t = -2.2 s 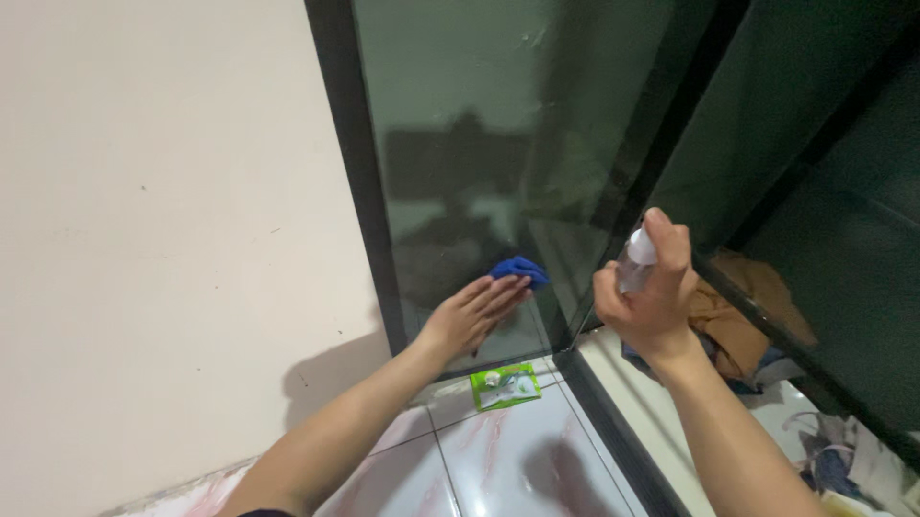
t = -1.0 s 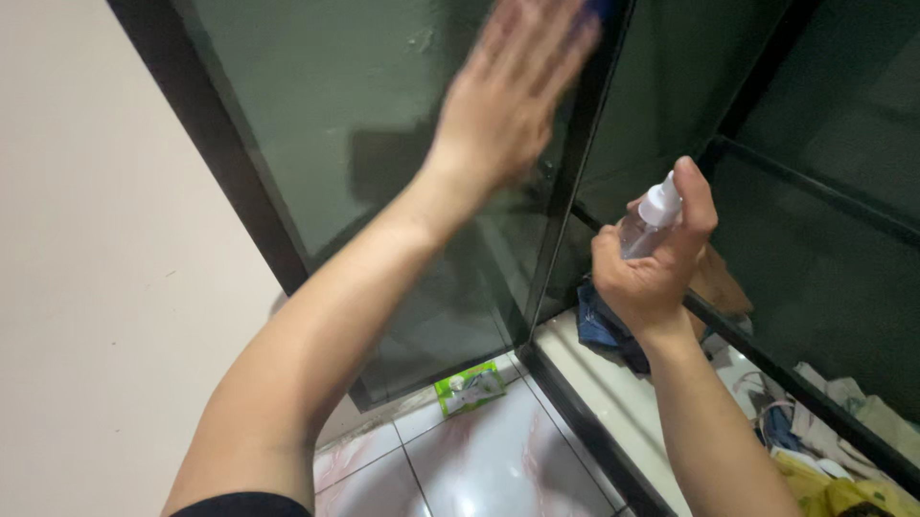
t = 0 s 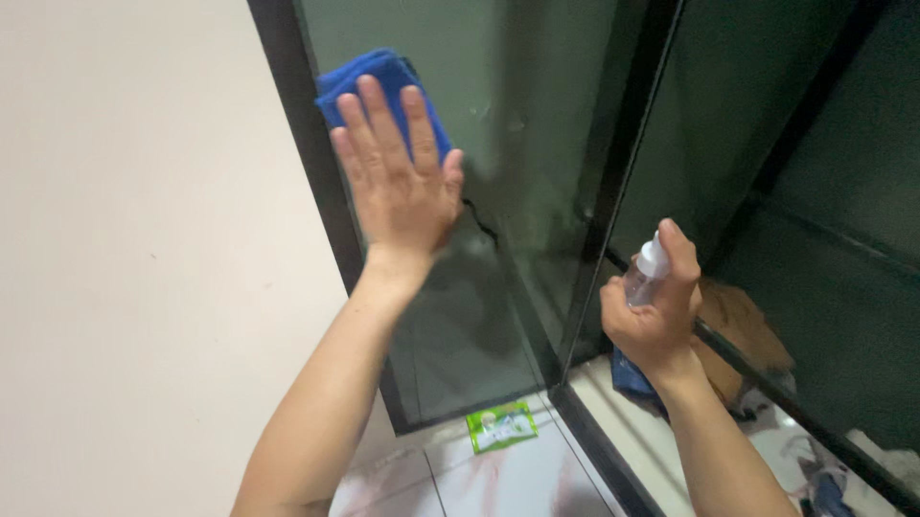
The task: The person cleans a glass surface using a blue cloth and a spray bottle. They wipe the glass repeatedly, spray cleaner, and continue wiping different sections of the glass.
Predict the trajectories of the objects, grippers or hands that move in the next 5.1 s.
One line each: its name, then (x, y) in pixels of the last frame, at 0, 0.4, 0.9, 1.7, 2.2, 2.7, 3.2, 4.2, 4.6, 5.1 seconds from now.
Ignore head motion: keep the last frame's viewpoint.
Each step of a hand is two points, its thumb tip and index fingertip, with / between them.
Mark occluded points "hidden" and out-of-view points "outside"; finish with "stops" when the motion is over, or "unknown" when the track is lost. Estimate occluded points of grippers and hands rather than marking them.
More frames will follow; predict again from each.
blue cleaning cloth: (379, 106) (559, 115) (515, 42) (579, 235) (547, 379) (569, 326) (553, 382) (596, 113) (535, 343) (476, 235)
clear spray bottle with white nozzle: (644, 277) (652, 271) (653, 269) (626, 298) (621, 303) (620, 311) (620, 313) (622, 309) (633, 305) (613, 313)
left hand: (461, 144)/(410, 90) (558, 186)/(569, 121) (559, 133)/(548, 56) (553, 301)/(584, 261) (517, 412)/(547, 391) (552, 372)/(576, 341) (529, 420)/(549, 401) (592, 203)/(615, 129) (507, 385)/(543, 353) (489, 282)/(490, 244)
right hand: (622, 275)/(669, 234) (624, 271)/(680, 223) (624, 270)/(679, 222) (611, 298)/(637, 248) (607, 306)/(629, 255) (608, 313)/(627, 263) (609, 317)/(625, 264) (607, 316)/(633, 262) (616, 309)/(646, 258) (601, 316)/(619, 269)

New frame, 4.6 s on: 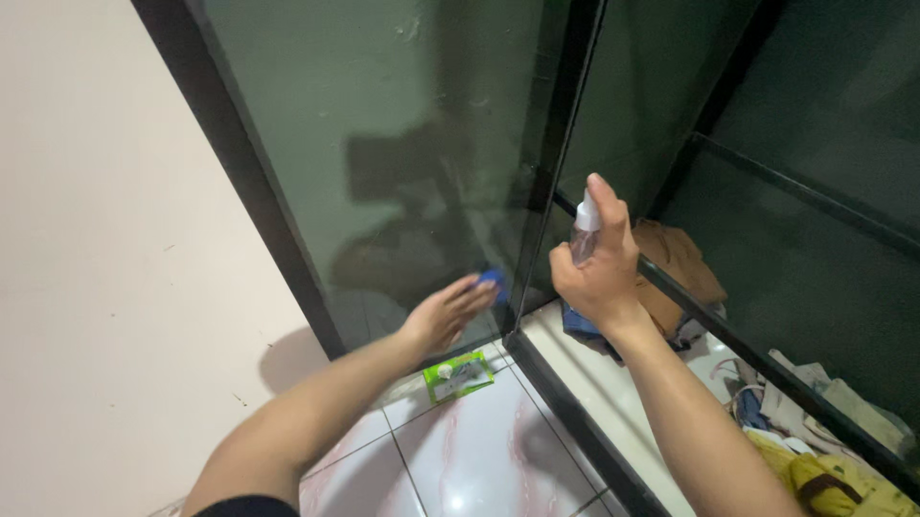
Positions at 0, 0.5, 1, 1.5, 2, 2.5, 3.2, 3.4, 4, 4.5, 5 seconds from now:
blue cleaning cloth: (490, 284) (418, 169) (443, 273) (362, 170) (498, 216) (432, 153) (466, 298) (444, 318) (445, 309) (515, 133) (437, 358)
clear spray bottle with white nozzle: (584, 236) (564, 244) (474, 222) (545, 229) (663, 161) (691, 162) (690, 200) stops
left hand: (464, 327)/(498, 293) (437, 221)/(433, 178) (437, 309)/(455, 277) (417, 201)/(379, 154) (484, 260)/(507, 220) (449, 209)/(450, 165) (441, 331)/(456, 312) (426, 338)/(436, 322) (380, 311)/(394, 287) (334, 290)/(325, 266) (345, 322)/(348, 306)
right hand: (568, 241)/(597, 182) (552, 249)/(569, 195) (465, 213)/(474, 174) (535, 225)/(557, 184) (629, 178)/(707, 119) (657, 185)/(744, 108) (470, 344)/(452, 322) (470, 340)/(447, 325) (443, 365)/(443, 329) (456, 228)/(492, 162) (454, 394)/(420, 377)

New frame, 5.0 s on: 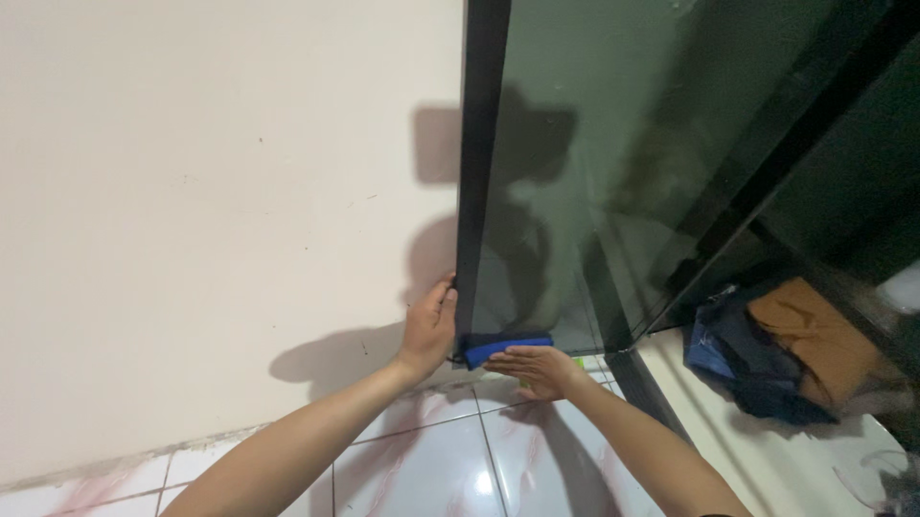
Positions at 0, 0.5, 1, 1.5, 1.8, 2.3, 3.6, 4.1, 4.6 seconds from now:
blue cleaning cloth: (506, 349) (570, 255) (486, 356) (491, 315) (480, 357) (506, 345) (540, 217) (502, 344) (601, 292)
left hand: (452, 291)/(456, 275) (452, 310)/(468, 304) (440, 297)/(465, 309) (443, 304)/(463, 316) (442, 301)/(467, 308) (444, 303)/(468, 305) (449, 305)/(474, 307) (512, 371)/(493, 338) (595, 281)/(584, 274)
right hand: (513, 390)/(485, 363) (542, 317)/(539, 278) (494, 396)/(474, 366) (495, 361)/(482, 330) (503, 384)/(472, 372) (534, 367)/(498, 359) (527, 266)/(504, 248) (531, 361)/(511, 342) (641, 289)/(631, 267)

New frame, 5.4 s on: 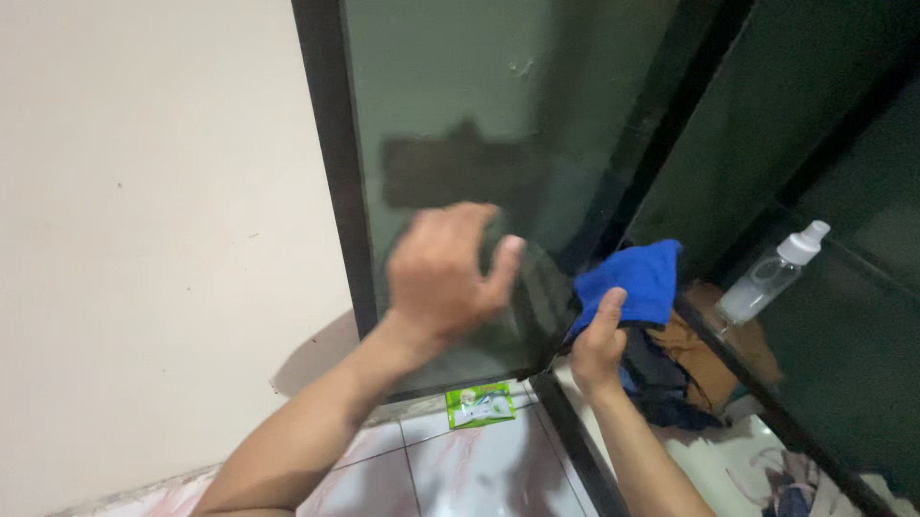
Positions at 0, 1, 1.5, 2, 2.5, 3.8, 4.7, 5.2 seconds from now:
blue cleaning cloth: (630, 286) (429, 83) (426, 342) (454, 358) (430, 246) (412, 244) (508, 83) outside
left hand: (513, 243)/(490, 212) (261, 172)/(355, 179) (356, 242)/(361, 242) (348, 272)/(364, 262) (355, 281)/(367, 276) (268, 174)/(333, 180) (339, 198)/(353, 168) (343, 185)/(354, 175)
right hand: (615, 296)/(585, 285) (350, 191)/(376, 72) (414, 386)/(397, 357) (436, 379)/(419, 375) (405, 290)/(387, 265) (396, 278)/(368, 254) (432, 103)/(458, 31) outside

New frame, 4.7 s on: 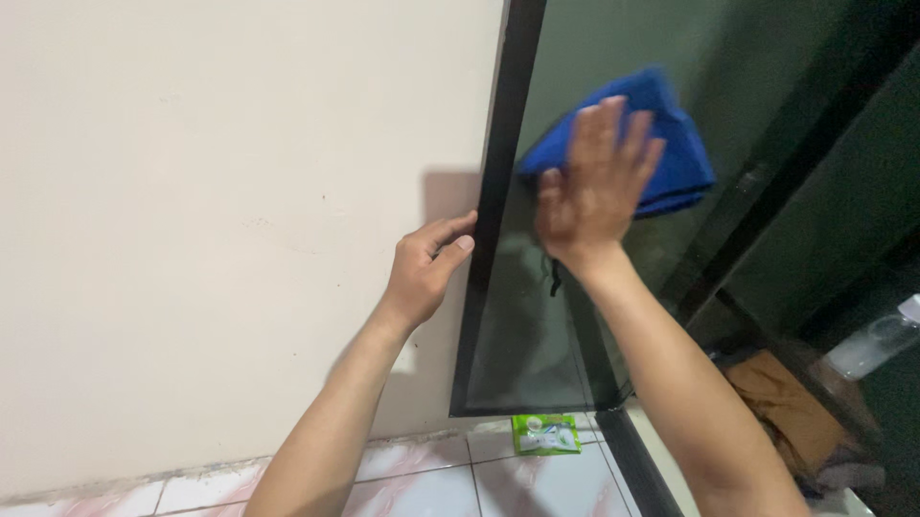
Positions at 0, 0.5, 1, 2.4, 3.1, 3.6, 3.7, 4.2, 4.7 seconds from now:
blue cleaning cloth: (630, 149) (650, 77) (696, 33) (716, 232) (817, 108) (791, 38) (747, 32) (594, 60) (514, 273)
left hand: (466, 241)/(473, 214) (472, 230)/(475, 221) (474, 219)/(468, 182) (460, 241)/(462, 188) (463, 240)/(465, 192) (475, 240)/(477, 190) (483, 243)/(485, 189) (490, 243)/(498, 194) (450, 301)/(451, 303)
right hand: (554, 163)/(589, 107) (576, 75)/outside (608, 50)/outside (665, 227)/(736, 204) (741, 107)/(851, 58) (708, 41)/outside (656, 40)/outside (504, 108)/(552, 4) (467, 311)/(469, 266)

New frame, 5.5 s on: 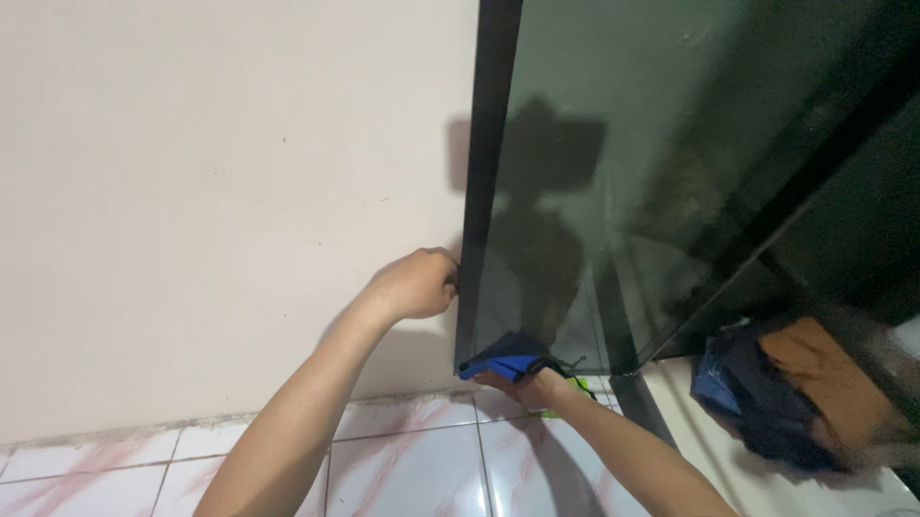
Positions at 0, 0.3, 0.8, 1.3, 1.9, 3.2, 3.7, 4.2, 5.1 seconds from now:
blue cleaning cloth: (506, 365) (542, 299) (553, 275) (544, 356) (632, 210) (573, 356) (572, 354) (575, 314) (645, 262)
left hand: (444, 290)/(451, 290) (446, 291)/(459, 288) (445, 320)/(463, 312) (441, 321)/(462, 306) (447, 312)/(447, 297) (466, 268)/(449, 280) stops
right hand: (506, 390)/(477, 375) (510, 329)/(496, 298) (503, 304)/(499, 268) (542, 378)/(511, 372) (579, 227)/(605, 177) (585, 347)/(615, 351) (604, 345)/(615, 360) (534, 313)/(577, 297) (599, 260)/(653, 237)

